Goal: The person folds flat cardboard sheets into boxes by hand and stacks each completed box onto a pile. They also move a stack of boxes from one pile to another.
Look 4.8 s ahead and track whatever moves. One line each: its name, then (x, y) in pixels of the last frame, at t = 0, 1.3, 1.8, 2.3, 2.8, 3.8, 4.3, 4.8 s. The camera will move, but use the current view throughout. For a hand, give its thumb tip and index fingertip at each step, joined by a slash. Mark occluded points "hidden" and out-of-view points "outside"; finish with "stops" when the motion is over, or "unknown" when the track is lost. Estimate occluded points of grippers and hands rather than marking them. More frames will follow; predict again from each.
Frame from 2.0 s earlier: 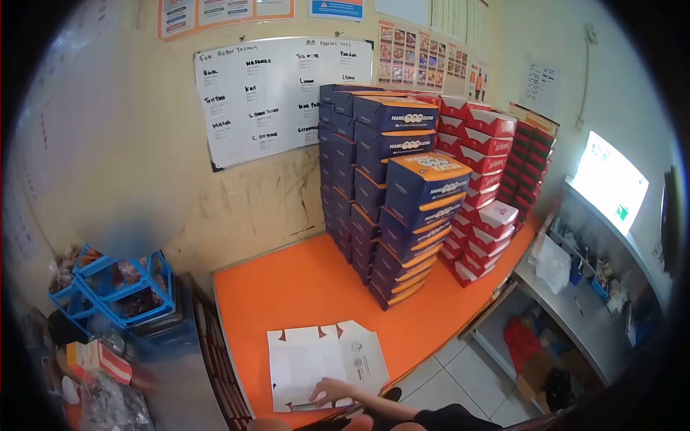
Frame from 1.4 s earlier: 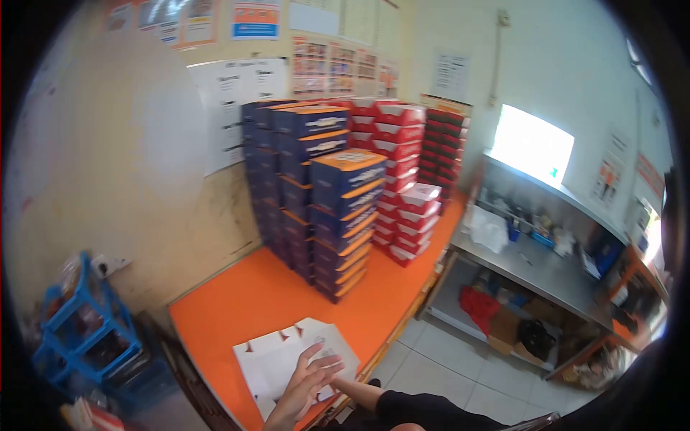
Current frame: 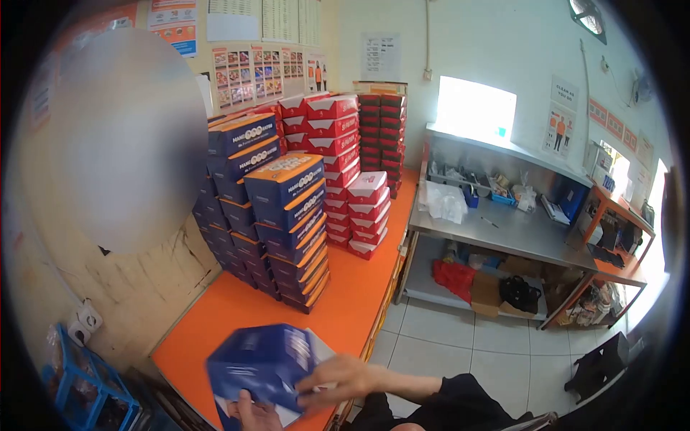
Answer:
navy and orange cardboard box: (264, 375) (307, 369) (333, 413) (323, 417) (298, 382) (288, 384) (327, 415) (324, 396)
left hand: (246, 392)/(243, 383) (307, 414)/(299, 405) (309, 421)/(312, 415) (324, 418)/(328, 406) (278, 392)/(269, 376) (285, 388)/(274, 378) (312, 413)/(287, 369) (323, 415)/(278, 365)
right hand: (313, 404)/(301, 396) (345, 339)/(339, 340) (351, 390)/(350, 381) (349, 390)/(343, 385) (326, 394)/(321, 377) (322, 388)/(324, 370) (345, 397)/(329, 389) (349, 377)/(333, 386)

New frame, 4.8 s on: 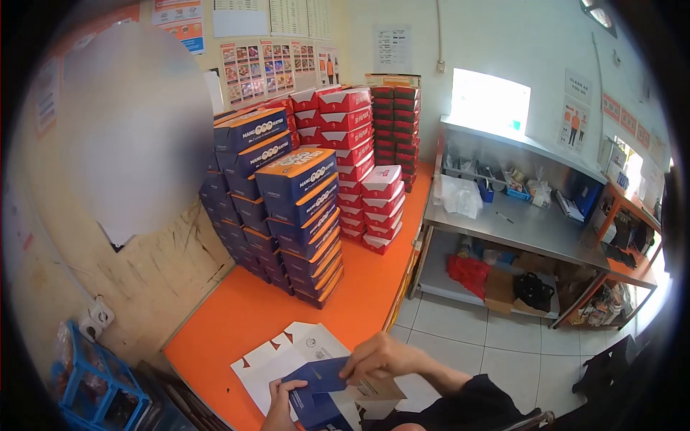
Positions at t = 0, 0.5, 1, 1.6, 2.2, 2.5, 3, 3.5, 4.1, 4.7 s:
navy and orange cardboard box: (332, 394) (291, 398) (302, 382) (344, 405) (328, 387) (304, 371) (300, 145) (285, 151) stops
navy and orange cardboard box: (280, 360) (280, 360) (280, 360) (280, 360) (280, 360) (280, 360) (280, 360) (280, 360) (289, 370) (320, 401)
left hand: (330, 413)/(288, 363) (252, 391)/(257, 365) (281, 379)/(306, 367) (333, 400)/(309, 372) (353, 414)/(303, 383) (316, 391)/(285, 378) (277, 342)/(218, 343) (217, 405)/(195, 421) (301, 389)/(284, 369) (321, 420)/(316, 403)
right hand: (357, 377)/(341, 385) (335, 414)/(316, 423) (314, 393)/(304, 367) (328, 396)/(319, 372) (356, 420)/(332, 396) (331, 388)/(352, 327) (319, 114)/(315, 118) (301, 337)/(287, 321) (292, 395)/(286, 393) (332, 400)/(321, 389)

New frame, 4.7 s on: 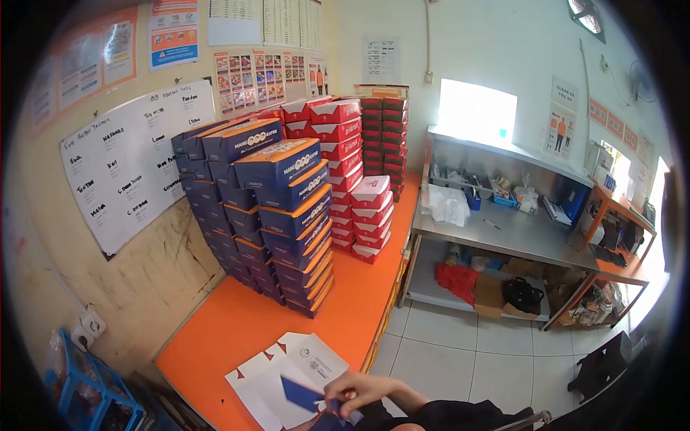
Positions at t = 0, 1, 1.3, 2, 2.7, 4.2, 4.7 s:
navy and orange cardboard box: (321, 407) (267, 399) (303, 399) (342, 414) (309, 390) (344, 404) (317, 402)
left hand: (322, 427)/(315, 411) (279, 390)/(268, 377) (323, 403)/(315, 389) (341, 422)/(343, 409) (284, 387)/(270, 377) (326, 429)/(303, 380) (308, 402)/(248, 371)
right hand: (332, 406)/(320, 396) (310, 396)/(298, 386) (324, 362)/(320, 351) (362, 401)/(361, 396) (345, 366)/(340, 357) (364, 393)/(342, 394) (347, 414)/(327, 426)

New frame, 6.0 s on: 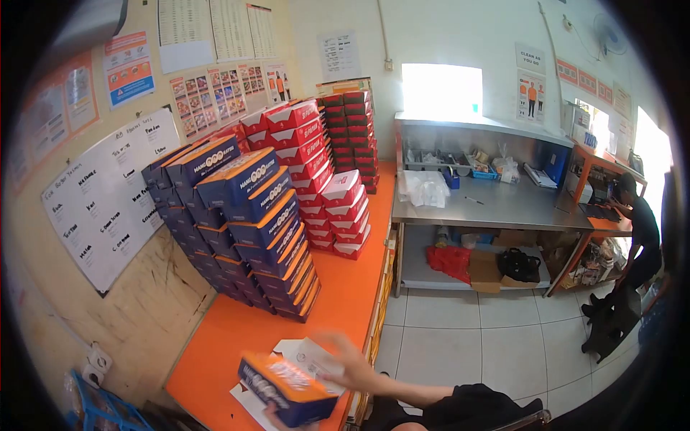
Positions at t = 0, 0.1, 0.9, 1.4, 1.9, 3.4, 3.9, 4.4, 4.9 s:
navy and orange cardboard box: (287, 389) (324, 393) (323, 404) (247, 244) (219, 161) (235, 152) stops
navy and orange cardboard box: (289, 351) (289, 351) (289, 351) (289, 351) (289, 351) (273, 382) (271, 382) (235, 374) (222, 313)
left hand: (311, 405)/(272, 387) (322, 406)/(282, 386) (343, 417)/(291, 395) (254, 389)/(192, 373) (248, 189)/(198, 173) (288, 384)/(257, 333) (301, 388)/(286, 373) (305, 414)/(309, 402) (272, 392)/(271, 382)
right hand: (312, 392)/(301, 361) (312, 377)/(311, 342) outside/(324, 391) (279, 224)/(287, 157) (271, 110)/(264, 116) (318, 415)/(306, 415) (296, 402)/(293, 399) (303, 374)/(288, 369) (291, 387)/(272, 387)

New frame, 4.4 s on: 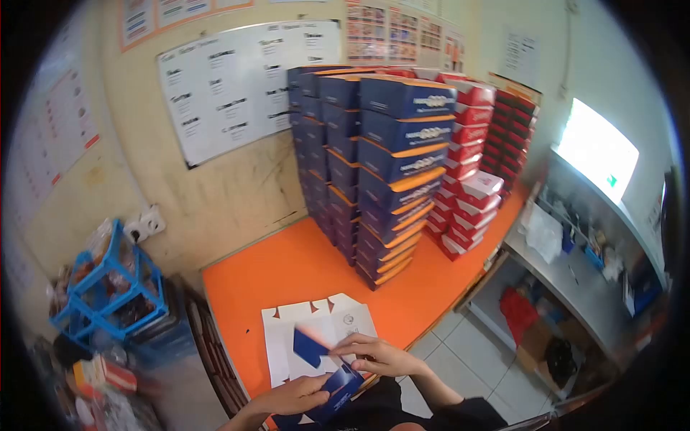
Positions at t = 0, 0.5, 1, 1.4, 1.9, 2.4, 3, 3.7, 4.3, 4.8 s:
navy and orange cardboard box: (321, 379) (303, 343) (275, 354) (305, 359) (348, 385) (317, 351) (262, 352) (334, 350) (319, 358) (308, 362)
left hand: (325, 391)/(335, 380) (316, 362)/(321, 350) (284, 335)/(274, 324) (321, 369)/(316, 353) (329, 382)/(333, 370) (317, 365)/(317, 356) (286, 336)/(283, 335) (299, 396)/(299, 358) (307, 386)/(296, 328) (268, 342)/(281, 314)
right hand: (355, 358)/(343, 344) (343, 374)/(325, 366) (332, 350)/(327, 332) (345, 328)/(345, 311) (352, 361)/(343, 350) (336, 359)/(337, 347) (303, 350)/(303, 345) (362, 351)/(364, 338) (361, 345)/(330, 337) (326, 386)/(302, 386)

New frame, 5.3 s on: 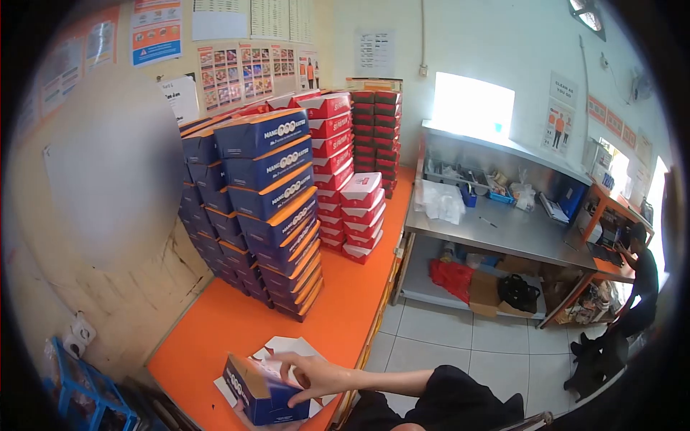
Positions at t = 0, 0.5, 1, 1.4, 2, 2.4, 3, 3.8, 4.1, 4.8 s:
navy and orange cardboard box: (266, 390) (311, 406) (315, 415) (284, 387) (330, 311) stops
flat white cardboard box sheet: (287, 356) (287, 356) (287, 356) (287, 356) (287, 356) (287, 356) (287, 356) (287, 356) (287, 356) (275, 385)
left hand: (252, 404)/(268, 385) (306, 409)/(275, 383) (328, 428)/(276, 402) (302, 404)/(249, 400) (264, 391)/(269, 389) (210, 414)/(231, 386) (234, 418)/(227, 409) (258, 412)/(230, 416) (248, 418)/(225, 424) unknown
right hand: (288, 397)/(279, 378) (294, 400)/(290, 369) (327, 430)/(304, 392) (317, 417)/(300, 371) (347, 300)/(350, 283) (341, 322)/(346, 308) (346, 363)/(346, 352) (333, 346)/(320, 375) (280, 406)/(272, 405) (290, 428)/(282, 421)

